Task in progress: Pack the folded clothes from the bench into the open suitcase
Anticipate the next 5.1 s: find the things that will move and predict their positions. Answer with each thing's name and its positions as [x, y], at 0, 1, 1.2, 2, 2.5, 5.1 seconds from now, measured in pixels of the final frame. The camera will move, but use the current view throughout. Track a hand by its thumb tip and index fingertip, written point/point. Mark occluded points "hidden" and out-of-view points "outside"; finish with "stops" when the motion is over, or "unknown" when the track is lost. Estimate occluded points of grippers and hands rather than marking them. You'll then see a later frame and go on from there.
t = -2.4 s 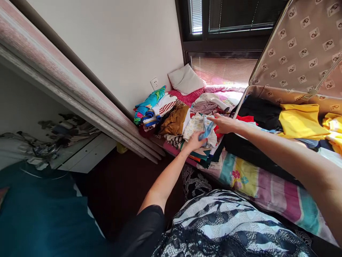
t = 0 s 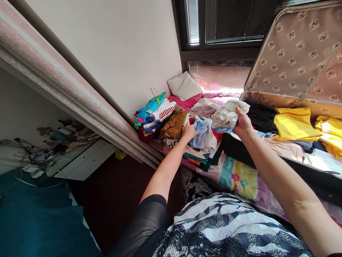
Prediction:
cream printed garment with blue trim: [228, 116] [229, 119] [227, 120] [228, 124] [193, 146] [249, 125]
light blue garment: [201, 133] [199, 126] [202, 146] [205, 144] [205, 144] hidden
left hand: [196, 131]/[195, 128] [189, 124]/[190, 121] [192, 140]/[191, 135] [200, 129]/[200, 123] [187, 151]/[187, 156] [207, 150]/[202, 152]
right hand: [235, 103]/[226, 105] [234, 106]/[227, 106] [231, 108]/[225, 109] [235, 111]/[234, 110] [199, 165]/[191, 152] [251, 134]/[249, 127]

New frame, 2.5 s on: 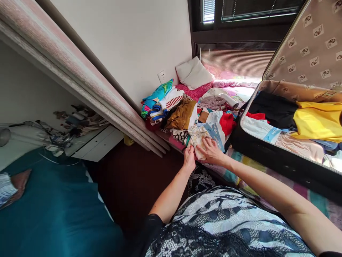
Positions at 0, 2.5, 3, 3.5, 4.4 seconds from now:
cream printed garment with blue trim: [199, 138] [265, 120] [259, 125] stops
small off-white garment: [216, 121] [216, 121] [216, 121] [214, 124] [209, 128]
left hand: [193, 143]/[193, 147] [215, 144]/[209, 145] [212, 143]/[209, 145] [219, 134]/[218, 126] [207, 131]/[206, 126]
right hand: [204, 158]/[197, 144] [266, 130]/[264, 121] [251, 141]/[243, 132] [249, 130]/[245, 127] [215, 137]/[214, 132]

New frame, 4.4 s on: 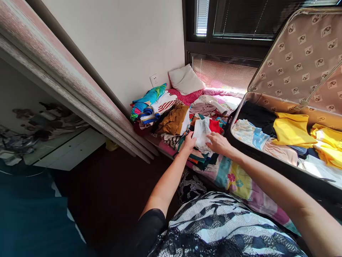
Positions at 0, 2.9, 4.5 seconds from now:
small off-white garment: [201, 134] [200, 140] [259, 155]
red garment: [216, 127] [216, 127] [230, 146]
left hand: [199, 136]/[198, 132] [193, 147]/[186, 140] [216, 140]/[212, 129]
right hand: [207, 143]/[206, 137] [205, 164]/[200, 149] [257, 137]/[232, 134]

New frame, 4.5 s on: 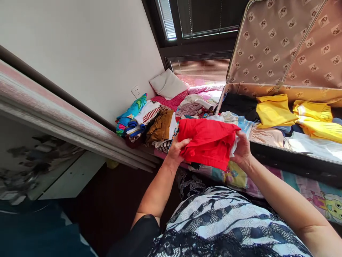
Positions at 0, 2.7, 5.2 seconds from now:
red garment: [207, 142] [272, 137] [272, 137]
turquoise floral towel: [132, 112] [132, 112] [228, 114]
left hand: [193, 139]/[191, 129] [202, 132]/[203, 126] [223, 103]/[224, 105]

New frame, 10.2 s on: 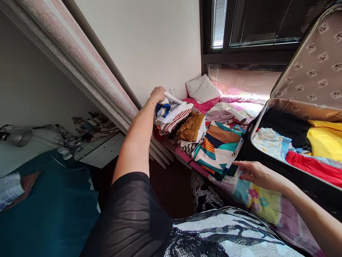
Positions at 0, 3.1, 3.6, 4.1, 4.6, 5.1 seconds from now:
white folded cloth: [177, 112] [177, 112] [178, 110] [178, 107] [178, 102] [223, 119]
left hand: [166, 99]/[165, 94] [193, 110]/[190, 106] [174, 114]/[172, 114] unknown

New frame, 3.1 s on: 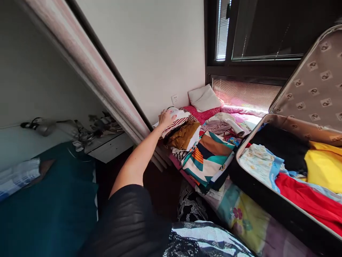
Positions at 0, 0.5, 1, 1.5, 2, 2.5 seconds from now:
white folded cloth: [179, 114] [177, 117] [177, 114] [176, 110] [216, 131] [303, 139]
left hand: [184, 120]/[182, 115] [169, 121]/[168, 121] unknown

